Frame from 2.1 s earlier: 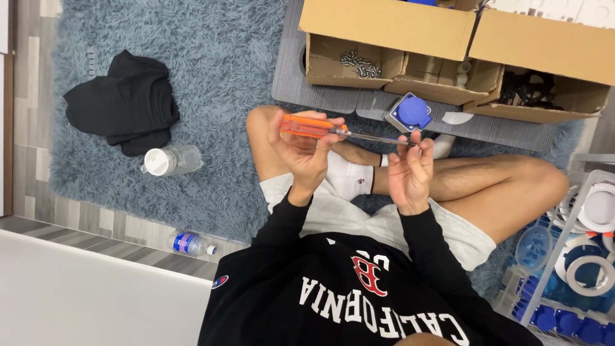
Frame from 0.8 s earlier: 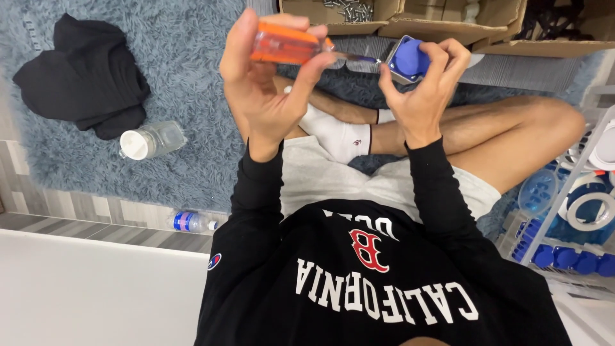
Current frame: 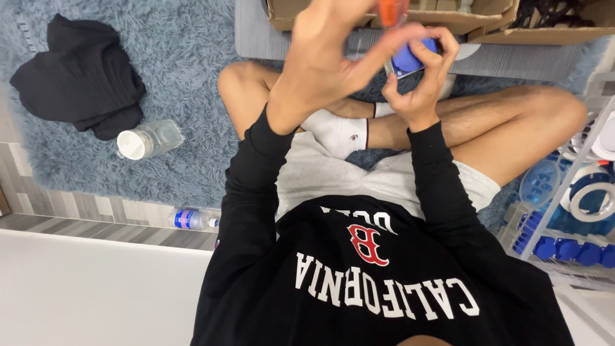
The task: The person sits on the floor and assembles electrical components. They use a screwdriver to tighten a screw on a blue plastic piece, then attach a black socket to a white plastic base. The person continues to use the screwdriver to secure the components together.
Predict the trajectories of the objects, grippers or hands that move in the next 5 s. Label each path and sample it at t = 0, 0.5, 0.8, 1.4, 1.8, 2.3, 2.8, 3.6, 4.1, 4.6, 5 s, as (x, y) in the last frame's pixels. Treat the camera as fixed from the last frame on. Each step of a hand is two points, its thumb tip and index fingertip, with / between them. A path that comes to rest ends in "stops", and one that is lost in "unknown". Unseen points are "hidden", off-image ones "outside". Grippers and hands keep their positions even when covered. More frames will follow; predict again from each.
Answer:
orange-handled screwdriver: (391, 15) outside outside outside outside outside outside outside outside (421, 5) (423, 0)
left hand: (416, 32)/(396, 4) outside outside outside outside outside (453, 2)/outside (455, 9)/outside outside outside outside

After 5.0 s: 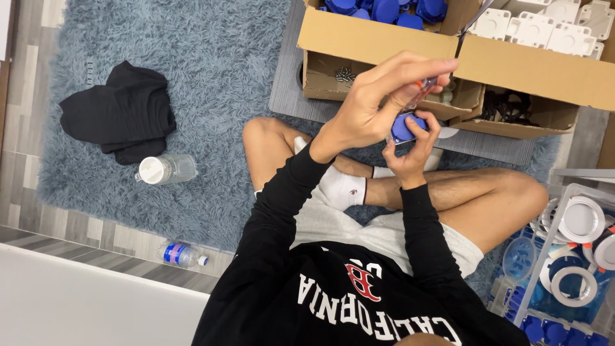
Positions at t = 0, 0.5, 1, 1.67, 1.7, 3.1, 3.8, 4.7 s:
left hand: (417, 85)/(450, 65) (427, 94)/(448, 62) (435, 105)/(444, 62) (420, 87)/(446, 58) (420, 89)/(447, 61) (435, 104)/(446, 68) (414, 92)/(444, 72) (415, 96)/(442, 72)

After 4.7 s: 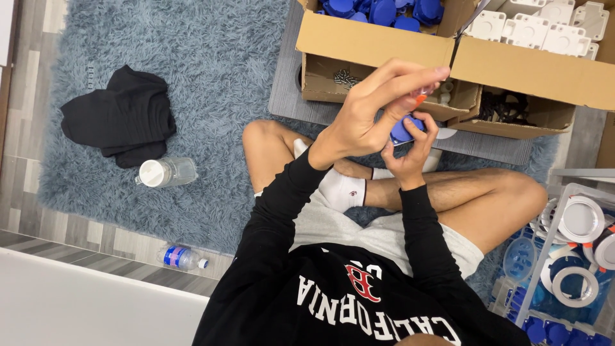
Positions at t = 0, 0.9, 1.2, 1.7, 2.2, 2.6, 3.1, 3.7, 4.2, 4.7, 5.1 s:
orange-handled screwdriver: (422, 95) (424, 89) (421, 97) (422, 92) (416, 92) (415, 92) (400, 99) (401, 211) hidden hidden hidden
white socket box with blue lid: (406, 130) (407, 130) (407, 132) (406, 130) (405, 129) (405, 128) (407, 133) (403, 146) (407, 151) (404, 153) (387, 171)
left hand: (414, 98)/(440, 75) (417, 95)/(437, 71) (431, 108)/(440, 74) (418, 94)/(442, 75) (409, 89)/(442, 68) (407, 94)/(432, 66) (407, 106)/(417, 68) (401, 214)/(427, 205) (378, 170)/(384, 170) (383, 166)/(384, 161) (369, 170)/(378, 150)
right hand: (390, 139)/(407, 122) (390, 140)/(407, 122) (390, 140)/(408, 124) (389, 140)/(406, 123) (389, 140)/(405, 123) (390, 139)/(405, 123) (393, 143)/(407, 128) (386, 159)/(417, 132) (392, 159)/(425, 136) (393, 165)/(428, 138) (378, 185)/(398, 152)

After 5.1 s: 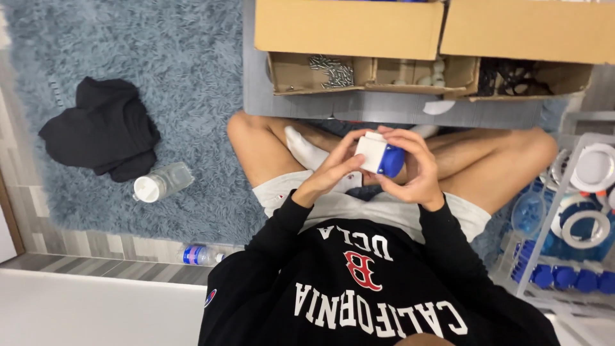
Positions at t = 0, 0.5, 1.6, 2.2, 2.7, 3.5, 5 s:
white socket box with blue lid: (380, 156) (379, 157) (388, 145) (385, 149) (386, 156) (377, 161) (377, 150)
left hand: (360, 156)/(368, 129) (376, 174)/(371, 136) (381, 173)/(371, 132) (371, 161)/(380, 142) (383, 182)/(378, 145) (381, 191)/(373, 140) (374, 177)/(369, 132)
right hand: (371, 177)/(389, 137) (404, 151)/(384, 133) (409, 153)/(409, 121) (403, 152)/(394, 127) (402, 172)/(395, 126) (408, 169)/(392, 127) (394, 162)/(392, 120)

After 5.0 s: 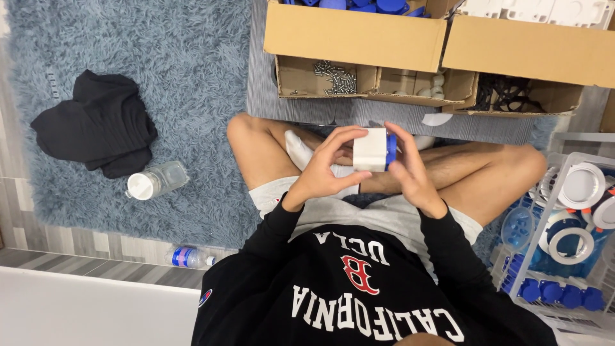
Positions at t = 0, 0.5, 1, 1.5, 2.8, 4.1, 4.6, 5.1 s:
left hand: (369, 177)/(367, 131) (369, 167)/(369, 126) (379, 179)/(382, 141) (369, 160)/(375, 129) (376, 179)/(377, 141) (370, 173)/(373, 158) (367, 173)/(371, 159) (388, 152)/(406, 128)
right hand: (390, 162)/(390, 122) (376, 176)/(389, 131) (394, 155)/(390, 130) (374, 177)/(383, 148) (391, 166)/(388, 126) (552, 281)/(562, 279) (536, 275)/(545, 261) (535, 176)/(548, 165)

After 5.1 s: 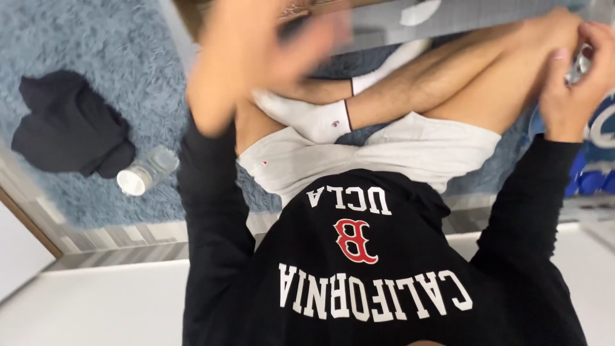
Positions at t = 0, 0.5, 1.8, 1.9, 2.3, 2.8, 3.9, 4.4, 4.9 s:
blue socket cover with black core: hidden hidden (325, 65) (335, 72) (332, 57) (336, 49) (333, 44) stops
left hand: (346, 85)/(362, 45) outside (313, 76)/(302, 73) (333, 85)/(312, 73) (355, 77)/(337, 33) (360, 68)/(335, 30) (335, 70)/(332, 54) (330, 70)/(336, 67) (333, 63)/(338, 58)
right hand: (564, 51)/(582, 30) (584, 12)/outside outside outside outside outside (364, 66)/(367, 54) (370, 58)/(370, 59) (369, 50)/(369, 51)

